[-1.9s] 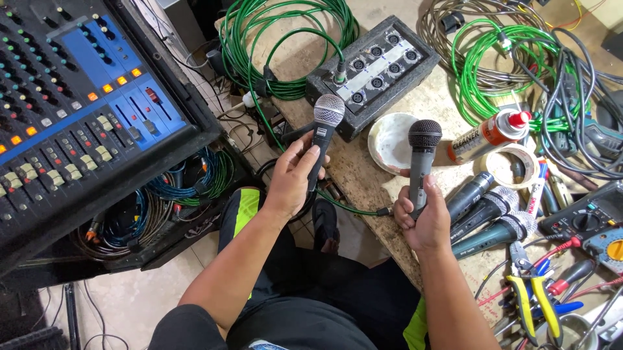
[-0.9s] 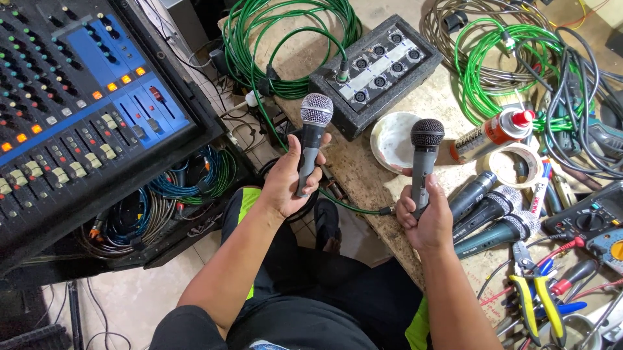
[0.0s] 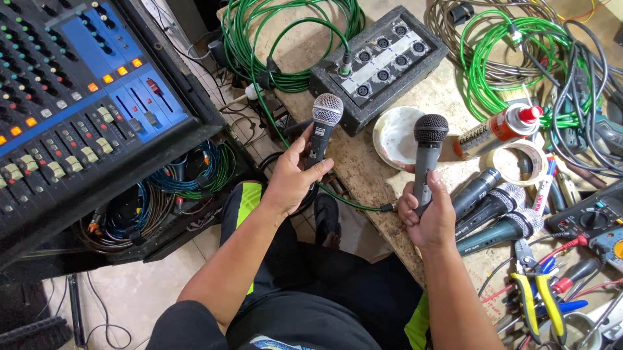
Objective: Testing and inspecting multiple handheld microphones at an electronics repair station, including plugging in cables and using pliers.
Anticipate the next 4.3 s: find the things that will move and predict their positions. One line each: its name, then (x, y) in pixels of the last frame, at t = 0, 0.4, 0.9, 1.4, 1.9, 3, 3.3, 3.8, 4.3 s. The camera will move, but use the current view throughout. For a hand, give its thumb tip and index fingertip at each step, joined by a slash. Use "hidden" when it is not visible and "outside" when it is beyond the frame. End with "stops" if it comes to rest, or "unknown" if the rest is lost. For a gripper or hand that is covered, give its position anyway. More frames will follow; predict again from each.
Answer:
black microphone with silver grille: (320, 136) (317, 136) (309, 132) (251, 15) (280, 33) (285, 45) stops
gray microphone with dark grille: (426, 160) (427, 160) (426, 159) (423, 162) (422, 160) (409, 166) (405, 166) (340, 209) (268, 253)
left hand: (330, 159)/(315, 125) (316, 152)/(313, 127) (304, 146)/(303, 122) (260, 35)/(242, 7) (280, 46)/(267, 29) (257, 196)/(243, 183) (258, 197)/(245, 186) (260, 207)/(276, 194) (255, 228)/(258, 218)
right hand: (435, 173)/(406, 165) (438, 173)/(405, 165) (430, 174)/(405, 166) (417, 182)/(403, 171) (410, 179)/(401, 171) (396, 179)/(414, 168) (392, 178)/(415, 169) (342, 218)/(331, 215) (275, 249)/(282, 264)

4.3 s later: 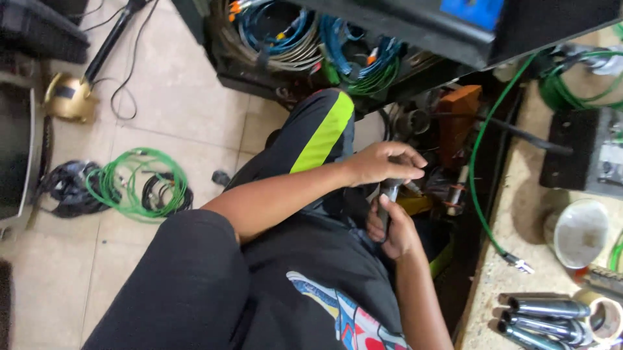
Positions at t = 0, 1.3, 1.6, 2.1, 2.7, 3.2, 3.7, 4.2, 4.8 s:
gray microphone with dark grille: (387, 197) (355, 238) (369, 247) (379, 260) (366, 249) (361, 237) (351, 201) (351, 209) (356, 211)
left hand: (421, 177)/(422, 168) (404, 204)/(377, 218) (422, 221)/(394, 235) (438, 241)/(406, 254) (409, 232)/(384, 245) (395, 240)/(382, 247) (338, 192)/(342, 195) (343, 198)/(340, 205) (350, 203)/(344, 211)
right hand: (385, 196)/(373, 211) (332, 230)/(340, 248) (344, 239)/(352, 257) (354, 251)/(357, 271) (343, 235)/(347, 253) (336, 233)/(348, 245) (343, 212)/(348, 210) (349, 218)/(354, 215) (353, 219)/(357, 219)

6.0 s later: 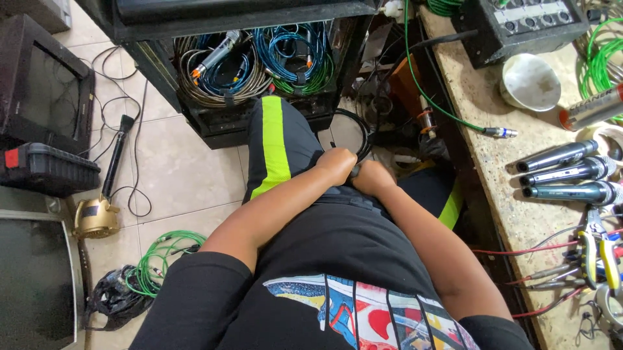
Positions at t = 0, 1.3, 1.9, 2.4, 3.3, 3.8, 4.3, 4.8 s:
gray microphone with dark grille: (355, 170) (342, 171) (346, 163) (342, 160) (366, 157) (365, 152) (344, 140) (334, 148)
left hand: (347, 167)/(343, 170) (333, 168)/(331, 170) (341, 156)/(342, 157) (330, 148)/(335, 149) (274, 148)/(265, 146) (240, 149)/(225, 150) outside outside
right hand: (353, 180)/(361, 179) (338, 170)/(342, 177) (329, 174)/(336, 164) (335, 173)/(338, 163) (356, 164)/(363, 167) (357, 159)/(362, 164) (337, 148)/(342, 154) (328, 158)/(337, 162)

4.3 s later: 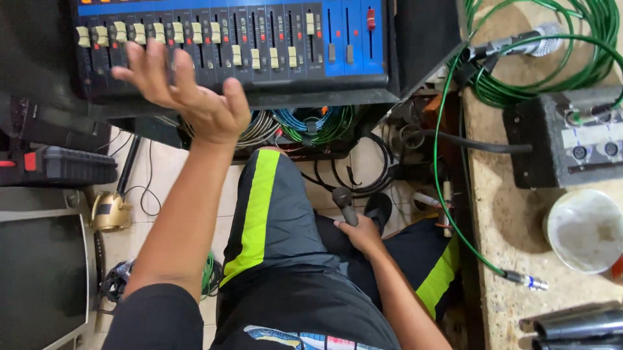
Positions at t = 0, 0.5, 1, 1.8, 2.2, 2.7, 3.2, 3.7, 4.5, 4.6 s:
gray microphone with dark grille: (348, 211) (335, 215) (338, 223) (347, 236) (350, 229) (404, 239) (403, 249) outside outside outside
left hand: (229, 81)/(187, 53) (242, 74)/(209, 49) (240, 68)/(204, 42) unknown
right hand: (337, 222)/(343, 226) (326, 228)/(336, 232) (328, 234)/(338, 240) (334, 247)/(346, 253) (334, 241)/(347, 235) (378, 239)/(386, 244) (394, 267)/(404, 266) outside outside outside

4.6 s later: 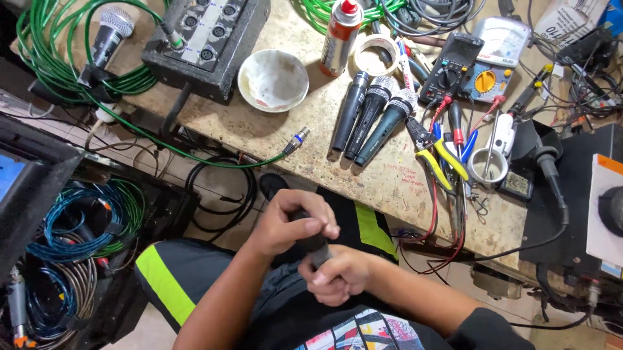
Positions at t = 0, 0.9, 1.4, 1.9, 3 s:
gray microphone with dark grille: (317, 253) (311, 259) (305, 259) (394, 193) (403, 183)
slim black microphone: (349, 112) (349, 112) (349, 112) (349, 104) (324, 128)
left hand: (323, 227)/(328, 227) (313, 226)/(307, 246) (302, 215)/(301, 240) (350, 125)/(338, 117) (324, 128)/(330, 122)
right hand: (316, 281)/(325, 279) (298, 279)/(301, 270) (295, 277)/(309, 271) (382, 208)/(385, 198) (392, 193)/(402, 181)

